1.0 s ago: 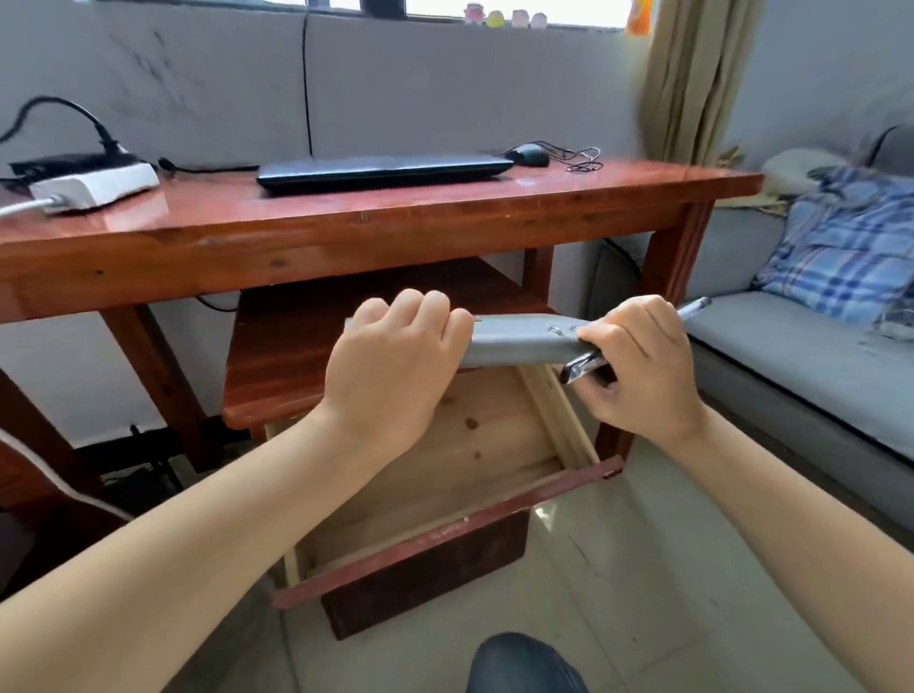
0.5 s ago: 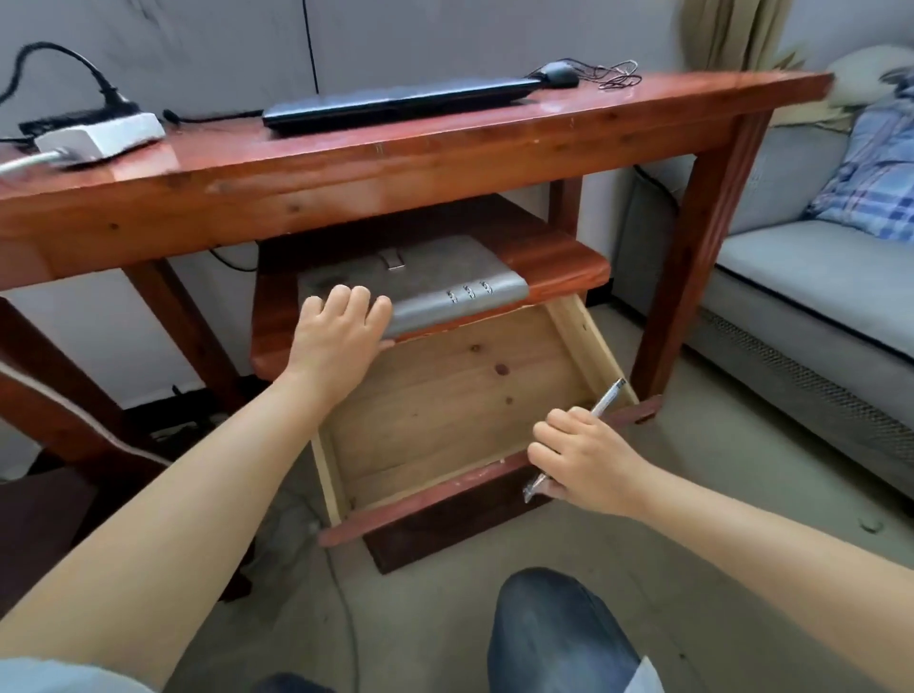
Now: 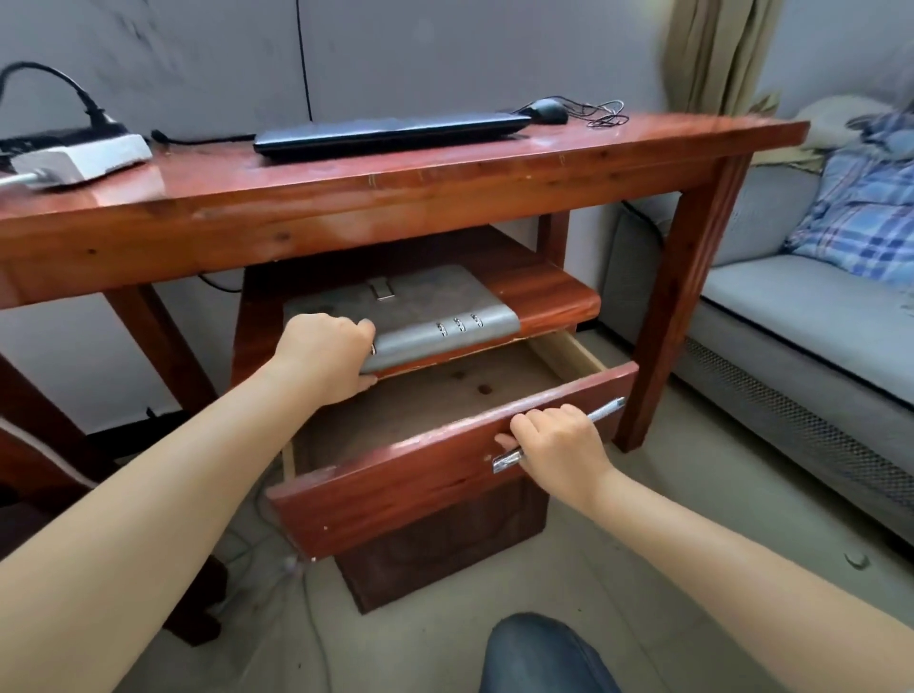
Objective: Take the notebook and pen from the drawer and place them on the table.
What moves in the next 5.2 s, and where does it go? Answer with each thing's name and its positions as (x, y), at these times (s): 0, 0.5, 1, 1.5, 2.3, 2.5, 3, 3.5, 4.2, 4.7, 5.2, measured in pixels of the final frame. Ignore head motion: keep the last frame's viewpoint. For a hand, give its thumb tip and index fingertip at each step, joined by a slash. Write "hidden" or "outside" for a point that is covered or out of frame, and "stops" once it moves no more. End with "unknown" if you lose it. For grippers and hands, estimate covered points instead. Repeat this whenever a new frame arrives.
grey ring-bound notebook: (403, 314) (399, 311) (392, 298) outside outside outside outside (75, 4) (21, 37) stops
silver pen: (560, 434) (495, 402) (537, 410) (577, 129) outside outside (290, 92) (241, 108) (193, 106) (221, 157) (200, 127)
wooden drawer with red front: (454, 440) (429, 404) (423, 396) (423, 396) hidden hidden hidden hidden hidden hidden hidden
white power strip: (83, 159) (83, 159) (83, 159) (83, 159) (83, 159) (83, 159) (80, 139) (21, 169) outside stops
left hand: (377, 363)/(359, 327) (356, 361)/(358, 328) (353, 359)/(350, 335) (327, 134)/(328, 138) outside (124, 30)/outside (114, 113)/(119, 129) (30, 170)/(58, 158) (111, 171)/(115, 163) (131, 170)/(132, 159) (96, 186)/(111, 173)
right hand: (502, 446)/(529, 447) (453, 431)/(469, 403) (496, 444)/(506, 418) (498, 129)/(513, 124) outside outside (246, 96)/(248, 104) (198, 119)/(218, 135) (187, 130)/(196, 120) (254, 187)/(235, 166) (138, 208)/(139, 179)

